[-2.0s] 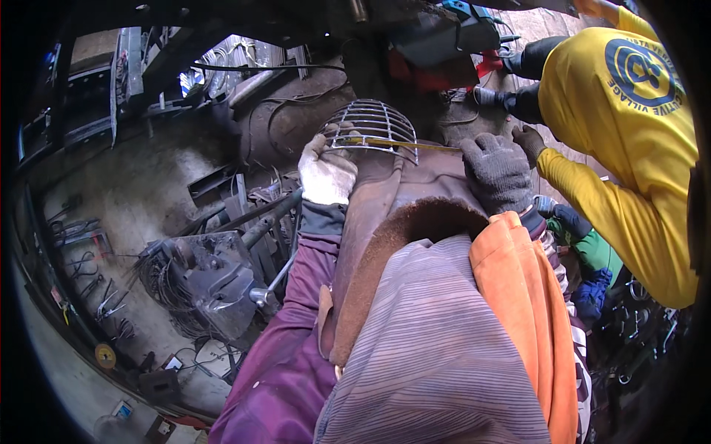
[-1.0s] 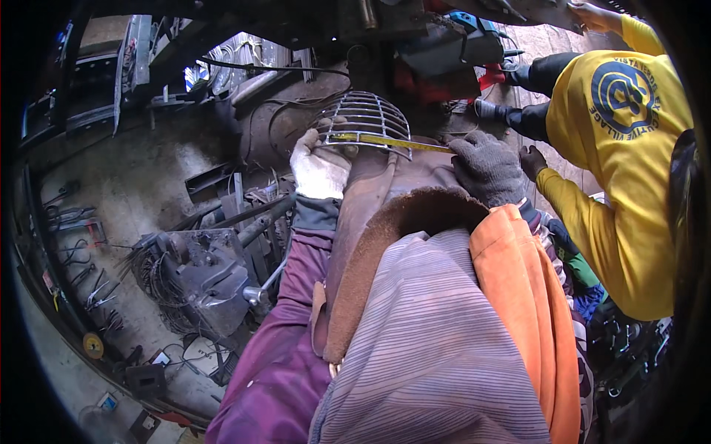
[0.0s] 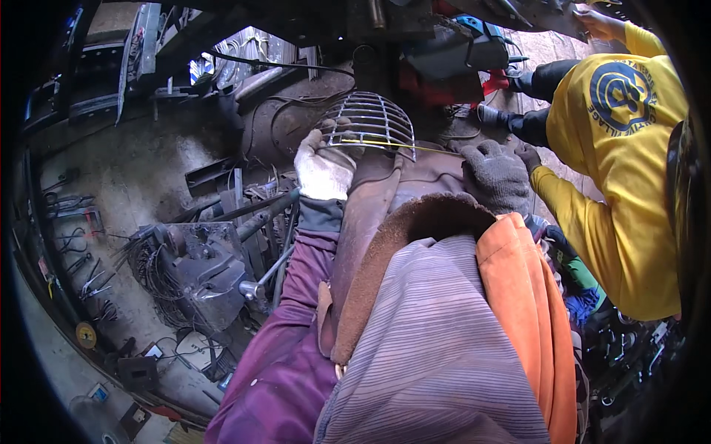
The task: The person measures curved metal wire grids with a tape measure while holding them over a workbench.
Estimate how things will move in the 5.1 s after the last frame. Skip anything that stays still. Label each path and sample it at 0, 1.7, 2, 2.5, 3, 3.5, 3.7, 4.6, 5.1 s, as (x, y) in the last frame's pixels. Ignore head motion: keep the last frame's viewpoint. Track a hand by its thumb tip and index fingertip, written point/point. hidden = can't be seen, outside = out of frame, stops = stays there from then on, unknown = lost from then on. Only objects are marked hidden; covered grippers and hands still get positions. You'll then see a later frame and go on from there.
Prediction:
curved metal wire grid: (368, 123) (367, 137) (367, 139) (367, 138) (369, 139) (368, 135) stops
yellow tape measure: (424, 149) (409, 150) (410, 151) (409, 152) (408, 152) (405, 149) stops
right hand: (467, 168)/(465, 152) (449, 154)/(445, 148) (449, 155)/(444, 147) (447, 156)/(443, 150) (443, 155)/(440, 150) (445, 151)/(441, 143) stops

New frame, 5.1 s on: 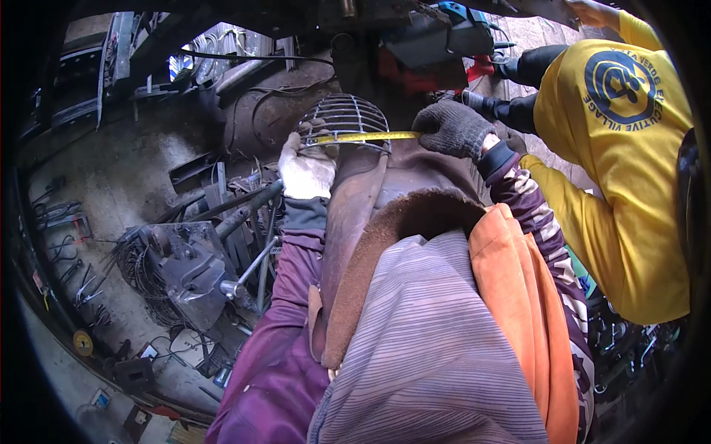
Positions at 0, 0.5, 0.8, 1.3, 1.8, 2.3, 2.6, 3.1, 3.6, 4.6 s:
curved metal wire grid: (344, 122) (344, 125) (346, 127) (346, 128) (346, 129) (333, 133) (326, 130) (325, 130) (320, 136) (325, 143)
yellow tape measure: (383, 135) (383, 139) (385, 139) (386, 140) (385, 141) (413, 144) (423, 145) (436, 138) (429, 129) (385, 147)
left hand: (291, 135)/(304, 125) (292, 138)/(305, 128) (293, 141)/(307, 130) (294, 142)/(307, 132) (294, 143)/(307, 133) (299, 140)/(308, 132) (327, 147)/(319, 135) (339, 149)/(328, 133) (351, 154)/(334, 122) (359, 164)/(347, 130)
right hand: (425, 138)/(422, 128) (425, 140)/(421, 131) (427, 140)/(422, 132) (428, 141)/(424, 132) (427, 140)/(423, 131) (455, 150)/(452, 142) (469, 155)/(468, 145) (488, 148)/(488, 140) (489, 144)/(487, 134) (435, 157)/(434, 143)

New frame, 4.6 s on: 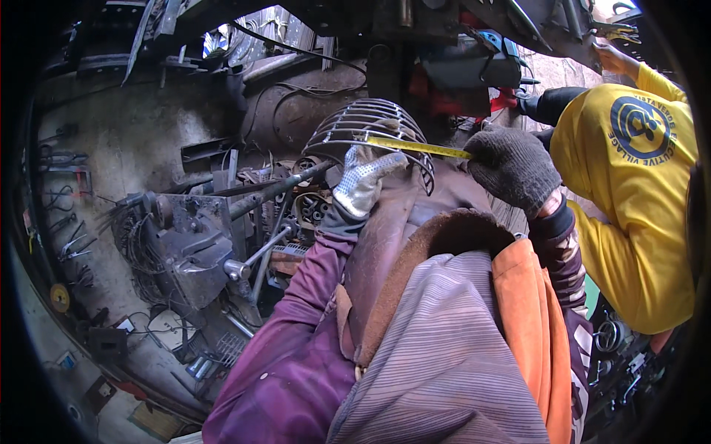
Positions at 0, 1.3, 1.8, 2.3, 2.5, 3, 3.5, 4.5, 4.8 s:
curved metal wire grid: (370, 135) (372, 135) (374, 131) (373, 133) (371, 135) (375, 134) (375, 134) (380, 168) (389, 161)
yellow tape measure: (431, 149) (402, 136) (404, 133) (403, 134) (403, 135) (405, 134) (404, 135) (417, 172) (419, 169)
left hand: (400, 163)/(394, 128) (391, 156)/(386, 130) (397, 147)/(390, 120) (401, 152)/(394, 130) (404, 155)/(396, 132) (400, 154)/(393, 130) (397, 155)/(392, 131) (375, 181)/(370, 181) (363, 158)/(375, 155)
right hand: (476, 166)/(476, 153) (442, 143)/(443, 133) (444, 139)/(443, 130) (445, 140)/(444, 131) (445, 142)/(445, 133) (445, 141)/(444, 131) (444, 142)/(443, 132) (452, 177)/(446, 166) (459, 175)/(453, 165)

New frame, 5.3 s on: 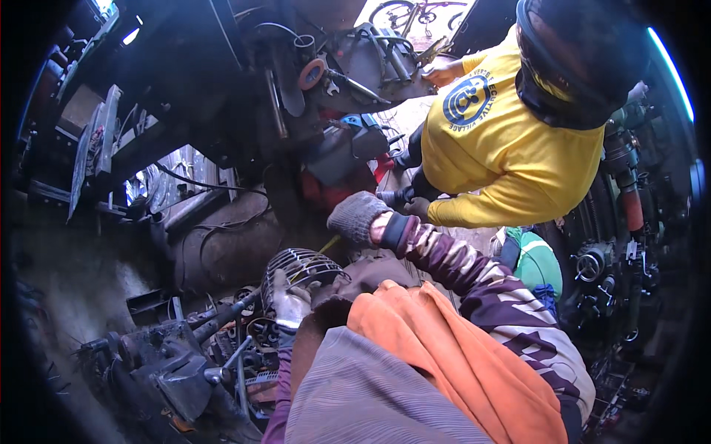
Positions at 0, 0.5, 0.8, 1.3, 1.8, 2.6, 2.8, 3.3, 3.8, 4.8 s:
curved metal wire grid: (300, 275) (284, 300) (286, 391) outside (214, 434) (219, 439) stops
yellow tape measure: (331, 243) (319, 238) (313, 260) (211, 258) (120, 366) (114, 344) (119, 330) (143, 407) outside outside
curved open wire frame: hidden hidden outside outside outside (176, 437) outside outside outside outside
left hand: (273, 273)/(292, 266) (303, 304)/(303, 296) (315, 414)/(304, 401) outside outside outside/(167, 442) outside outside outside outside
right hand: (346, 236)/(343, 235) (349, 229)/(347, 225) (337, 239)/(336, 235) (254, 273)/(244, 262) (156, 376)/(143, 365) (164, 359)/(151, 355) (162, 351)/(150, 338) (165, 412)/(153, 409) outside outside

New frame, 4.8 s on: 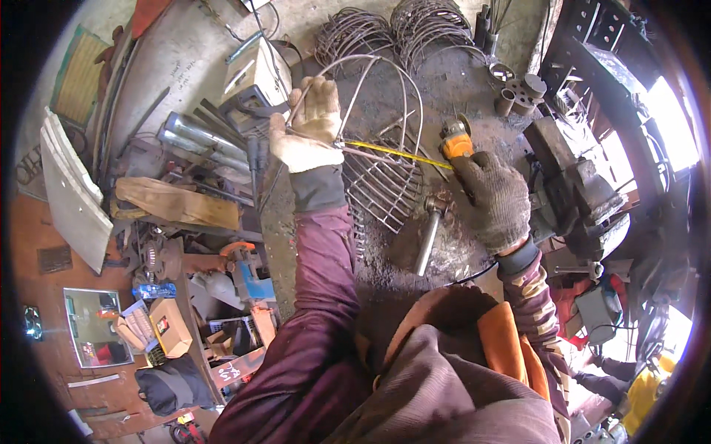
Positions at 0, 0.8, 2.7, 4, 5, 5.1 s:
yellow tape measure: (411, 157) (407, 158) (382, 150) (554, 154) (514, 105) (527, 108)
curved open wire frame: (364, 109) (365, 113) (361, 120) (327, 103) hidden hidden
bunch of curved wire frames: (435, 39) (435, 39) (435, 39) (435, 39) (430, 49) (443, 53)
left hand: (272, 121)/(298, 87) (272, 124)/(292, 95) (282, 128)/(325, 105) (285, 81)/(291, 87) (428, 61)/(427, 45) (435, 65)/(430, 46)
right hand: (459, 180)/(460, 165) (454, 187)/(453, 168) (434, 179)/(438, 166) (573, 197)/(576, 189) (547, 130)/(542, 125) (551, 133)/(547, 123)

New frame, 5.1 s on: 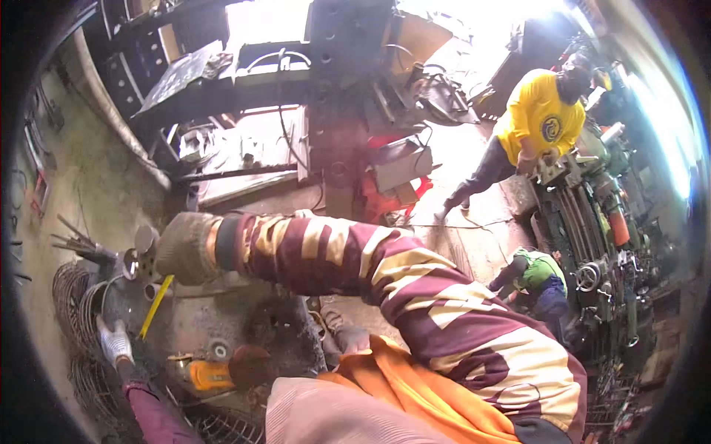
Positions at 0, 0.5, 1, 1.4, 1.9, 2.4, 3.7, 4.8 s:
yellow tape measure: (159, 300) (149, 294) (160, 279) (162, 281) (163, 292) (155, 294) (128, 317) (132, 367)
bunch of curved wire frames: (106, 307) (136, 349) stops
curved open wire frame: hidden hidden (94, 396) (89, 387) (97, 388) (84, 388) (113, 385) (104, 394)
left hand: (116, 322)/(98, 313) (135, 382)/(132, 373) (124, 420)/(129, 416) (91, 392)/(91, 397) (70, 380)/(69, 383) unknown
right hand: (188, 274)/(177, 270) (178, 262)/(175, 260) (182, 254)/(178, 249) (184, 256)/(181, 252) (195, 261)/(193, 256) (183, 262)/(182, 256) (151, 299)/(142, 290) (146, 335)/(136, 330)

